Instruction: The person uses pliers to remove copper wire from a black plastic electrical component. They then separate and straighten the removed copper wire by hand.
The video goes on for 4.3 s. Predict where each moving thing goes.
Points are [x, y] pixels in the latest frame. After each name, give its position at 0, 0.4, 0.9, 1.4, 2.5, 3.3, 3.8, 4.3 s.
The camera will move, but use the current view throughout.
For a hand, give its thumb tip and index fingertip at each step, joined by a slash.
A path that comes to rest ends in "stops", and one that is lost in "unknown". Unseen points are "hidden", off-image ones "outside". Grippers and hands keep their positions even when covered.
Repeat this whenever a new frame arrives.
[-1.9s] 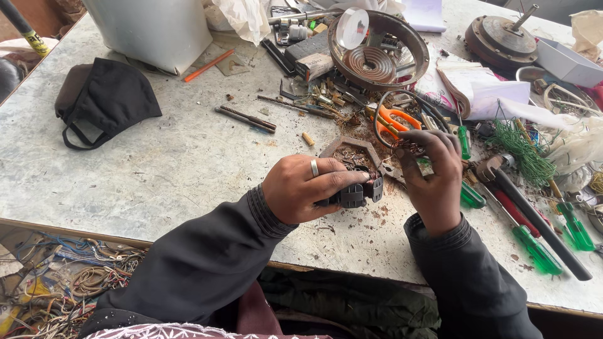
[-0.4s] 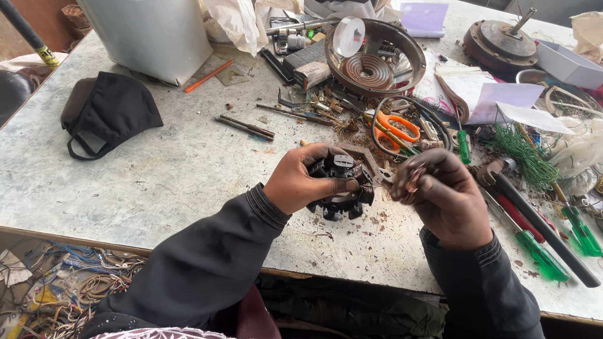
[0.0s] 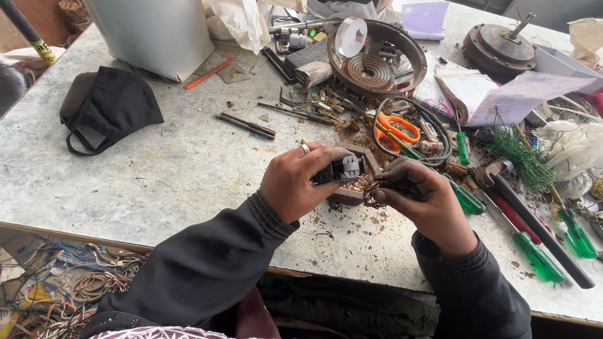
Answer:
black plastic stator core: [339, 169] [337, 165] [337, 167] [339, 169] [344, 188] [353, 188] [364, 192] [377, 213]
tangled copper wire bundle: [375, 193] [369, 187] [385, 180] [390, 180] [379, 170] [380, 169] [405, 175] [406, 176]
left hand: [340, 182]/[346, 151] [340, 178]/[343, 145] [338, 180]/[344, 151] [338, 180]/[347, 151] [348, 188]/[346, 158] [357, 176]/[352, 161] [359, 222]/[363, 197] [359, 262]/[382, 151]
right hand: [381, 196]/[384, 179] [374, 191]/[366, 165] [392, 193]/[385, 166] [392, 190]/[392, 158] [384, 168]/[383, 153] [386, 169]/[386, 157] [397, 171]/[407, 156] [404, 181]/[418, 166]

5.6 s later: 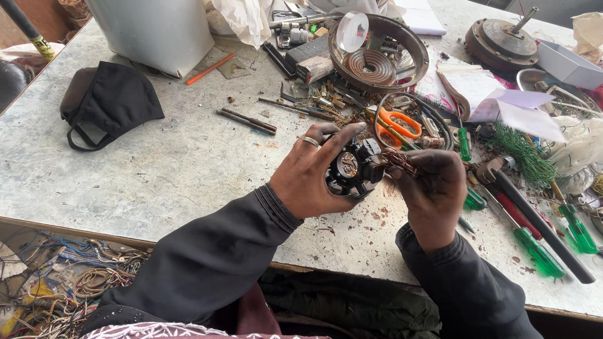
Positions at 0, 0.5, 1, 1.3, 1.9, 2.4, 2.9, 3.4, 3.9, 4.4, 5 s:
black plastic stator core: [352, 168] [347, 163] [348, 169] [346, 172] [349, 173] [347, 167] [351, 173] [360, 177] [361, 175] [344, 157] [364, 200]
tangled copper wire bundle: [399, 162] [386, 165] [390, 164] [392, 164] [387, 159] [384, 164] [391, 157] [397, 158] [424, 138] [415, 173] [454, 136]
left hand: [356, 201]/[358, 123] [361, 196]/[362, 129] [361, 191]/[350, 116] [353, 184]/[354, 148] [358, 182]/[361, 151] [351, 179]/[352, 144] [361, 199]/[359, 157] [354, 194]/[370, 161] [363, 191]/[375, 155] [353, 166]/[344, 132] [355, 216]/[383, 180]
right hand: [398, 173]/[419, 161] [398, 172]/[403, 160] [406, 165]/[404, 150] [403, 164]/[395, 148] [369, 180]/[391, 138] [365, 179]/[387, 143] [378, 171]/[395, 135] [378, 173]/[398, 135] [422, 148]/[426, 123] [395, 183]/[421, 142] [450, 151]/[460, 119]

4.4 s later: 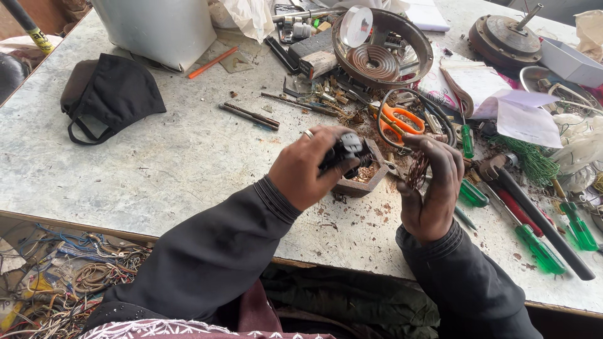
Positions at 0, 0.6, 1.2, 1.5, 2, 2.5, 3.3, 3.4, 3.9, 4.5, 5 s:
black plastic stator core: [345, 154] [365, 198] [342, 160] [342, 161] [336, 161] [332, 158] [351, 160] [353, 162] [355, 165] [356, 174] [350, 174]
tangled copper wire bundle: [417, 170] [456, 133] [439, 135] [439, 133] [436, 152] [416, 181] [363, 202] [363, 201] [364, 190] [383, 170] [383, 166]
left hand: [354, 163]/[345, 129] [356, 214]/[385, 178] [356, 170]/[350, 133] [350, 165]/[344, 129] [343, 158]/[340, 129] [342, 155]/[335, 123] [342, 176]/[356, 141] [343, 177]/[358, 143] [346, 180]/[366, 148] [365, 215]/[367, 158] [364, 200]/[356, 137]
right hand: [397, 180]/[424, 140] [453, 148]/[463, 116] [468, 138]/[437, 112] [462, 136]/[437, 110] [469, 152]/[445, 146] [443, 175]/[411, 168] [375, 199]/[369, 178] [375, 193]/[368, 175] [369, 186]/[367, 170] [388, 166]/[389, 153] [387, 167]/[387, 153]

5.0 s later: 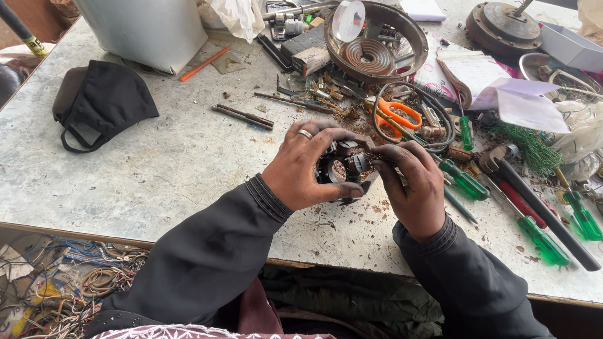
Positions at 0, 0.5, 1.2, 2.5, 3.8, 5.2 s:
black plastic stator core: [341, 169] [348, 177] [355, 173] [356, 197] [330, 170] [361, 193]
tangled copper wire bundle: [374, 160] [377, 158] [395, 148] [390, 156] [397, 177] [405, 155]
left hand: [356, 195]/[345, 132] [355, 193]/[350, 160] [362, 196]/[360, 157] [358, 215]/[367, 179] [343, 168]/[335, 145] [354, 209]/[373, 181]
right hand: [378, 162]/[378, 147] [382, 160]/[385, 145] [400, 152]/[406, 140] [389, 150]/[392, 140] [418, 169]/[409, 156] [412, 164]/[421, 144]

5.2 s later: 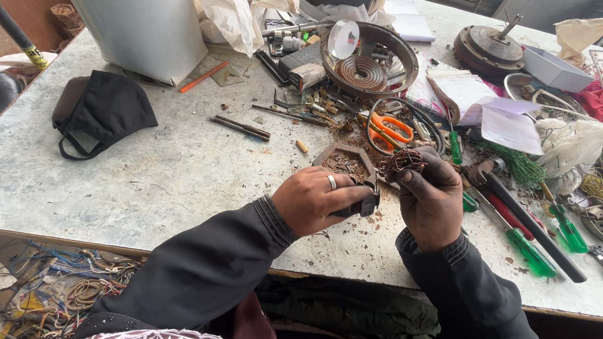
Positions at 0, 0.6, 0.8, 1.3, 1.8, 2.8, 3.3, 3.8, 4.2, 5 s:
black plastic stator core: [358, 202] [342, 196] [332, 180] [327, 167] [337, 185] [339, 193] [335, 177] [335, 177] [331, 173] [339, 182]
tangled copper wire bundle: [400, 165] [363, 174] [363, 184] [363, 207] [376, 173] [366, 165] [382, 158] [386, 160] [389, 168] [399, 162]
left hand: [351, 217]/[370, 189] [336, 210]/[355, 181] [334, 191]/[345, 160] [332, 182]/[335, 146] [344, 200]/[349, 167] [344, 209]/[353, 176] [345, 184]/[344, 155] [334, 156]/[335, 147] [334, 155]/[335, 148] [352, 192]/[345, 161]
right hand: [407, 174]/[416, 154] [369, 180]/[364, 163] [369, 193]/[359, 175] [373, 216]/[362, 190] [383, 182]/[383, 162] [365, 176]/[361, 152] [379, 168]/[393, 142] [379, 172]/[405, 146] [378, 177]/[405, 158] [395, 167]/[412, 154]

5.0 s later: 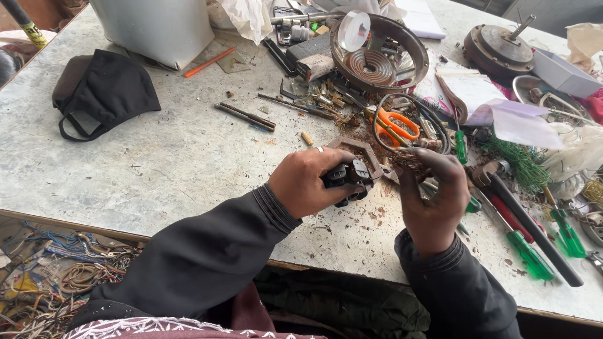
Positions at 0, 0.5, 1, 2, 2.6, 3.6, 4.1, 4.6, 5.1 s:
black plastic stator core: [347, 179] [339, 196] [332, 184] [344, 179] [343, 175] [344, 183] [339, 175] [342, 173] [339, 164]
tangled copper wire bundle: [408, 161] [383, 169] [358, 178] [383, 173] [380, 174] [378, 177] [376, 176] [379, 167] [376, 168]
left hand: [359, 189]/[353, 158] [347, 210]/[351, 181] [338, 195]/[344, 167] [345, 191]/[356, 160] [335, 183]/[352, 158] [348, 214]/[359, 146] [355, 196]/[360, 137] [348, 212]/[345, 133] [343, 204]/[346, 130]
right hand: [403, 167]/[423, 154] [372, 184]/[369, 178] [370, 186]/[354, 165] [373, 183]/[386, 154] [369, 180]/[378, 169] [366, 187]/[377, 164] [367, 185]/[371, 168] [370, 174]/[373, 158] [366, 180]/[373, 153]

